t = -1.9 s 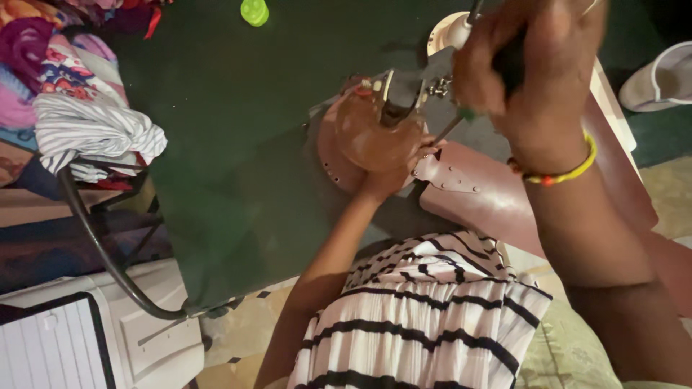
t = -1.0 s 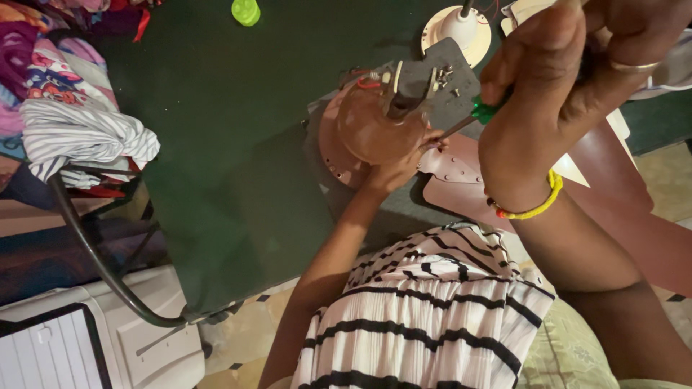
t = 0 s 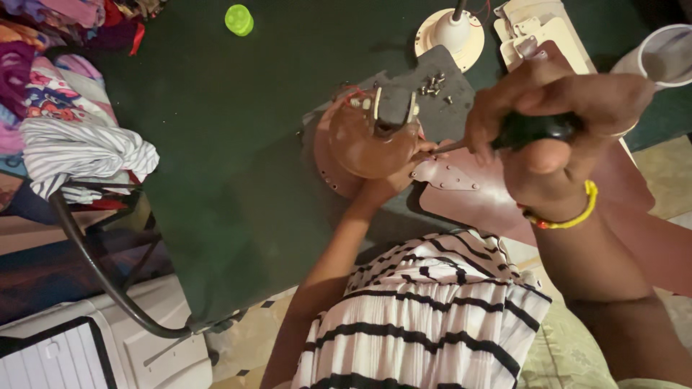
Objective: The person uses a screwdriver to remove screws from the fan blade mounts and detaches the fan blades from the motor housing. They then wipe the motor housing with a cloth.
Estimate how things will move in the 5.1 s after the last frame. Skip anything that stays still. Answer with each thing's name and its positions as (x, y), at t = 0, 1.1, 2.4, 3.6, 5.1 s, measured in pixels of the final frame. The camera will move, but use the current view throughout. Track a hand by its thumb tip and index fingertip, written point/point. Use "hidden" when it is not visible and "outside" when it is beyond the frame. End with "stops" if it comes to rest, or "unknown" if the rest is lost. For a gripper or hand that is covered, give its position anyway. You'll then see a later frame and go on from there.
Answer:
green-handled screwdriver: (506, 133) (513, 120) (540, 126) (536, 102) (511, 98)
right hand: (546, 165)/(552, 94) (550, 141)/(552, 85) (633, 59)/(526, 98) (668, 70)/(544, 70) (525, 75)/(553, 18)

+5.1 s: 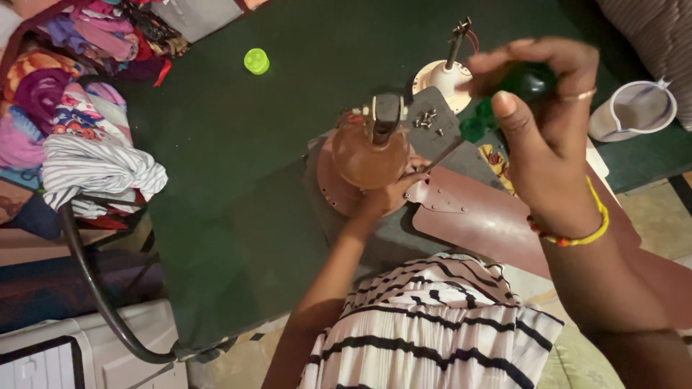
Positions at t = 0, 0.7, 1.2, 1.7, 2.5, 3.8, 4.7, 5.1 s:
green-handled screwdriver: (483, 119) (476, 100) (475, 111) (473, 116) (472, 115) (535, 138) (543, 151) (539, 137)
left hand: (419, 182)/(428, 173) (420, 173)/(424, 164) (418, 171)/(423, 162) (422, 173)/(424, 164) (427, 174)/(417, 165) (411, 182)/(419, 171) (432, 136)/(431, 136) (424, 189)/(425, 173)
right hand: (492, 101)/(510, 62) (492, 85)/(527, 41) (484, 94)/(560, 53) (480, 94)/(547, 65) (484, 92)/(523, 70) (690, 122)/(592, 135) (656, 139)/(593, 143) (582, 133)/(545, 115)

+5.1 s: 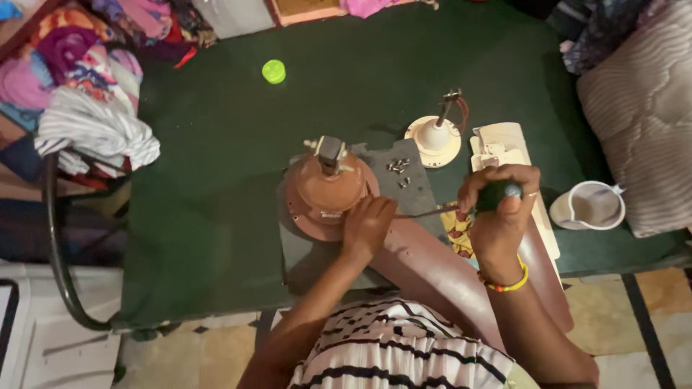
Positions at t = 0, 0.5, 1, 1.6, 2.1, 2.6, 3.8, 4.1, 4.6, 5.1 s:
green-handled screwdriver: (484, 200) (507, 227) (477, 240) (453, 242) (432, 248) (418, 249) (417, 209) (418, 212) (447, 224) (426, 212)
left hand: (388, 220)/(392, 206) (365, 234)/(361, 223) (378, 231)/(374, 221) (377, 229)/(375, 223) (380, 231)/(374, 221) (380, 234)/(388, 225) (383, 227)/(391, 217) (383, 227)/(393, 218) (379, 227)/(389, 217) (384, 229)/(386, 218)
right hand: (515, 205)/(496, 182) (552, 244)/(497, 216) (523, 269)/(476, 228) (495, 267)/(452, 227) (445, 276)/(423, 235) (410, 247)/(397, 230) (390, 198)/(450, 179) (390, 199)/(443, 181) (421, 200)/(429, 212) (387, 205)/(401, 204)

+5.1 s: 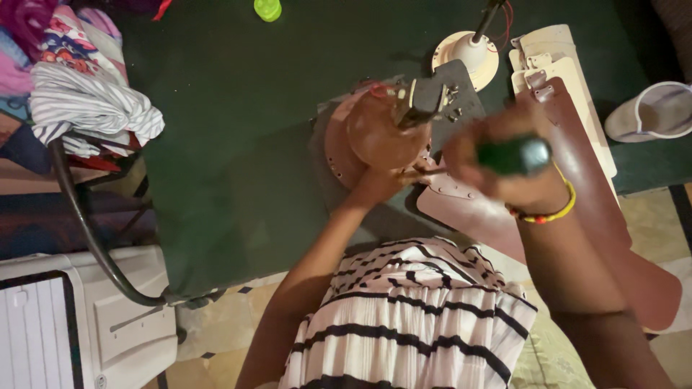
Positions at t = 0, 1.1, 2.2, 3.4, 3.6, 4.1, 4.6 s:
green-handled screwdriver: (500, 157) (494, 142) (515, 144) (542, 144) (537, 154) (512, 159) (514, 159)
left hand: (425, 181)/(426, 168) (430, 176)/(426, 167) (426, 175)/(430, 165) (403, 180)/(413, 169) (408, 177)/(424, 161) (413, 168)/(418, 156) (413, 169)/(411, 163)
right hand: (449, 154)/(470, 151) (588, 104)/(551, 90) (570, 85)/(505, 131) outside/(630, 155) (690, 154)/(614, 167) (639, 172)/(597, 155) (647, 161)/(600, 151)

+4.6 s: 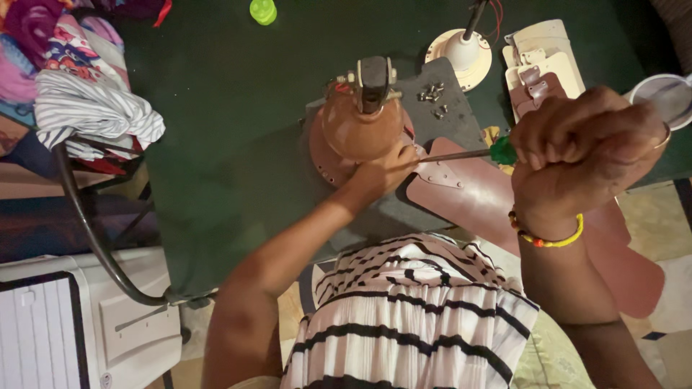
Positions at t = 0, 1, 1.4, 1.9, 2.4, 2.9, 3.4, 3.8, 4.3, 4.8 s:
green-handled screwdriver: (503, 151) (505, 154) (510, 155) (512, 156) (512, 156) (512, 158) (522, 156) (495, 99) (487, 82) (535, 100)
brown fan blade: (508, 211) (508, 211) (508, 211) (508, 211) (508, 211) (508, 211) (508, 211) (531, 216) (515, 221) (569, 167)
left hand: (410, 165)/(408, 159) (406, 166)/(405, 159) (410, 154)/(410, 149) (408, 159)/(415, 146) (408, 168)/(411, 160) (420, 134)/(422, 124) (442, 107)/(442, 101) (432, 152)/(431, 148) (414, 155)/(410, 160) (463, 169)/(455, 179)
right hand: (635, 148)/(590, 140) (662, 147)/(593, 145) (646, 156)/(597, 147) (649, 151)/(600, 148) (646, 163)/(598, 150) (647, 161)/(588, 158) (657, 164)/(595, 162) (453, 167)/(523, 100) (443, 239)/(443, 190) (512, 213)/(542, 160)

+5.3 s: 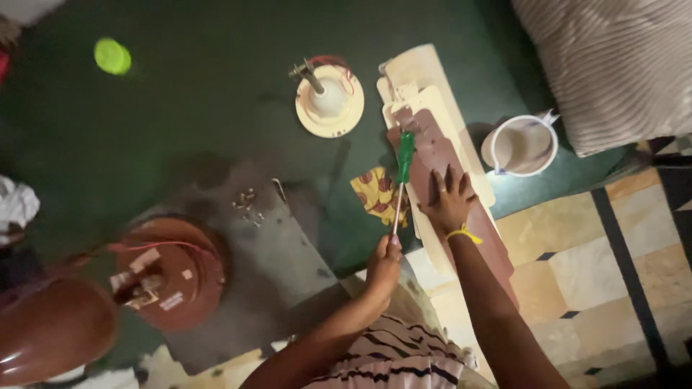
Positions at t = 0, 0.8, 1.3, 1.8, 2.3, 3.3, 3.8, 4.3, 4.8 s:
green-handled screwdriver: (403, 173) (356, 203) (359, 196) (364, 191) (352, 191) stops
white plastic jug: (520, 146) (520, 146) (520, 146) (520, 146) (520, 146) (517, 157) (391, 198) (399, 202) (399, 202)
yellow patterned cloth: (383, 197) (385, 199) (394, 200) (394, 201) (400, 211) (528, 180) (402, 203) (370, 198) (371, 208)
yellow patterned cloth: (370, 188) (370, 188) (370, 188) (370, 188) (365, 227) (378, 226) (370, 226) stops
left hand: (395, 240)/(400, 247) (370, 249)/(372, 252) (375, 235)/(375, 229) (378, 241)/(371, 233) (354, 242)/(355, 242) (392, 253)/(389, 247) (385, 246)/(388, 236) (388, 241)/(387, 227) (392, 242)/(379, 224)
right hand: (418, 208)/(435, 170) (410, 227)/(409, 212) (418, 233)/(420, 213) (406, 241)/(404, 224) (421, 237)/(416, 222) (532, 182)/(557, 174) (414, 202)/(420, 193) (388, 203)/(383, 196) (390, 198)/(379, 207)

